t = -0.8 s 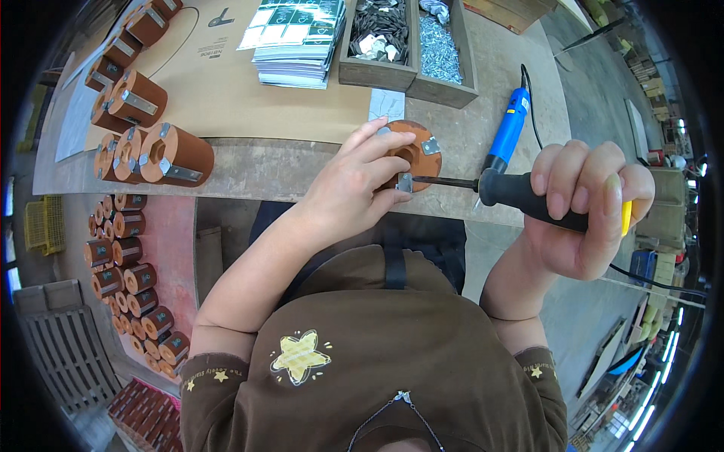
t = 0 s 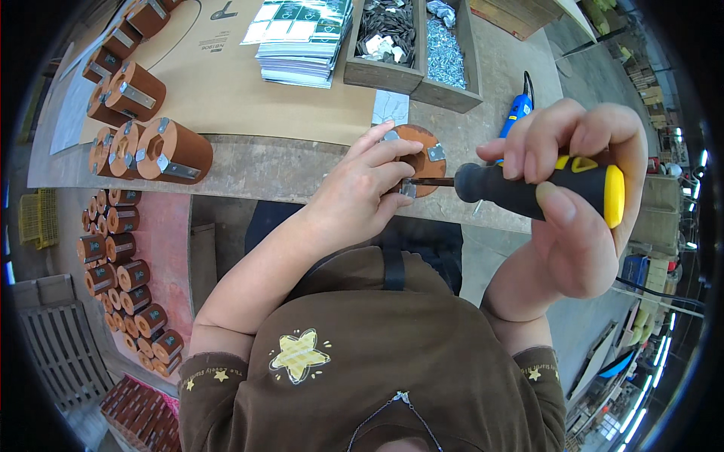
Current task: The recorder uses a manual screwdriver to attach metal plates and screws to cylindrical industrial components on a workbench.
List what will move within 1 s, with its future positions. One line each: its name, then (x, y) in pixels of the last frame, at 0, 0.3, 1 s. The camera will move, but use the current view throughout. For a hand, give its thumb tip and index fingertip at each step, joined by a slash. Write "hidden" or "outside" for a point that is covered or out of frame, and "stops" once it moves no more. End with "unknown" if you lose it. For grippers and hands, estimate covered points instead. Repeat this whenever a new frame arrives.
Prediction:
black and yellow screwdriver: (523, 189) (524, 193) (516, 144)
right hand: (558, 194)/(586, 151) (608, 329)/(578, 173) (586, 168)/(601, 122)

